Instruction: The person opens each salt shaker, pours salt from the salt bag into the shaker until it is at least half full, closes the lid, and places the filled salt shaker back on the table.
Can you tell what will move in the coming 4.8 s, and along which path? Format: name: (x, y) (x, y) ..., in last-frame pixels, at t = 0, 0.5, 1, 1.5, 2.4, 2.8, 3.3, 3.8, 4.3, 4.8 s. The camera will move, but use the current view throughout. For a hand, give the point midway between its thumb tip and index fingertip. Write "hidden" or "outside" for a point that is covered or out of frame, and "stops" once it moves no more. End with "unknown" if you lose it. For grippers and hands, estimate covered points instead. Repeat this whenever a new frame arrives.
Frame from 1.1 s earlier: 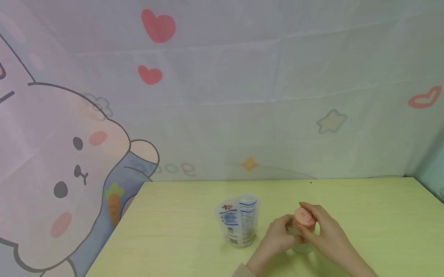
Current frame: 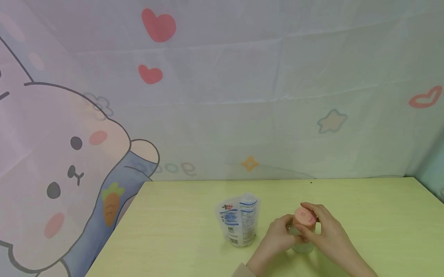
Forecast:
pink salt shaker lid: (305, 219) (305, 219) (305, 219) (306, 218) (310, 217) (313, 216) (317, 216) (321, 217) (325, 217) (327, 218)
right hand: (292, 209) (292, 209) (292, 210) (293, 209) (297, 207) (299, 207) (304, 208) (307, 209) (310, 209) (311, 210)

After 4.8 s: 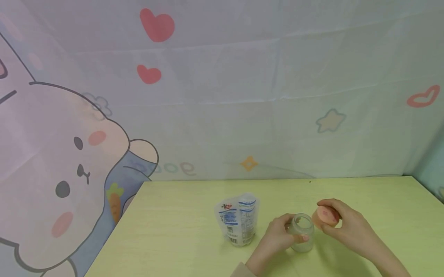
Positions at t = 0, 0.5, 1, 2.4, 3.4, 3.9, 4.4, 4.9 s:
pink salt shaker lid: (325, 217) (328, 218) (329, 220) (332, 228) (331, 234) (332, 236) stops
right hand: (310, 210) (313, 210) (314, 213) (317, 221) (317, 226) (317, 229) stops

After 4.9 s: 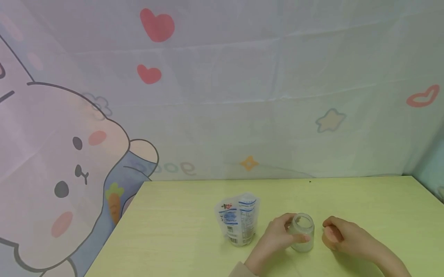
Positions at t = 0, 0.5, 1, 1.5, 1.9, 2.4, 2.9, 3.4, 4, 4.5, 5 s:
left hand: (298, 220) (299, 221) (299, 221) (299, 217) (298, 214) (300, 211) (299, 210) (297, 208) (295, 204) (290, 204) (287, 205)
right hand: (318, 230) (315, 226) (316, 219) (316, 215) (316, 215) (314, 211) (314, 207) (310, 205) (305, 202) (300, 203) (297, 203)

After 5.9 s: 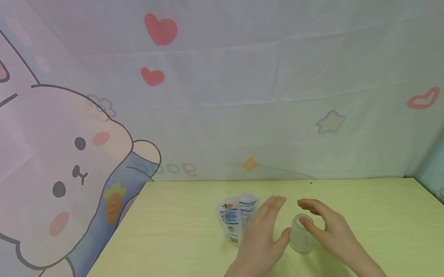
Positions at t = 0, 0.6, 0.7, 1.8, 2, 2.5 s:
left hand: (283, 208) (278, 204) (277, 204) (261, 198) (256, 205) (249, 202)
right hand: (292, 204) (288, 205) (287, 205) (277, 207) (273, 214) (269, 214)

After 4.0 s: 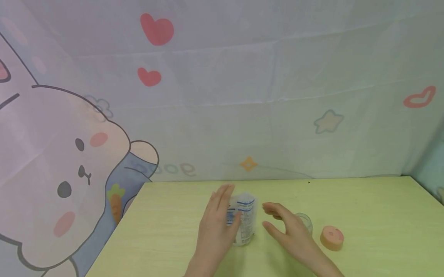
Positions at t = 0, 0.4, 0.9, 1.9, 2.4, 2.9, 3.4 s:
left hand: (235, 196) (233, 196) (227, 197) (227, 204) (230, 211) (232, 217) (235, 223)
right hand: (258, 209) (256, 209) (254, 209) (250, 209) (249, 209) (246, 209) (244, 209)

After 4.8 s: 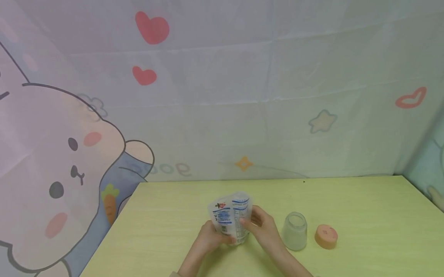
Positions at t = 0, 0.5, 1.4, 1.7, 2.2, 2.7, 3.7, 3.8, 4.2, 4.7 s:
white and blue salt bag: (231, 219) (233, 219) (235, 220) (237, 220) (240, 220) (242, 218) (244, 217) stops
right hand: (238, 207) (239, 208) (242, 209) (244, 209) (247, 211) (249, 211) (250, 209) stops

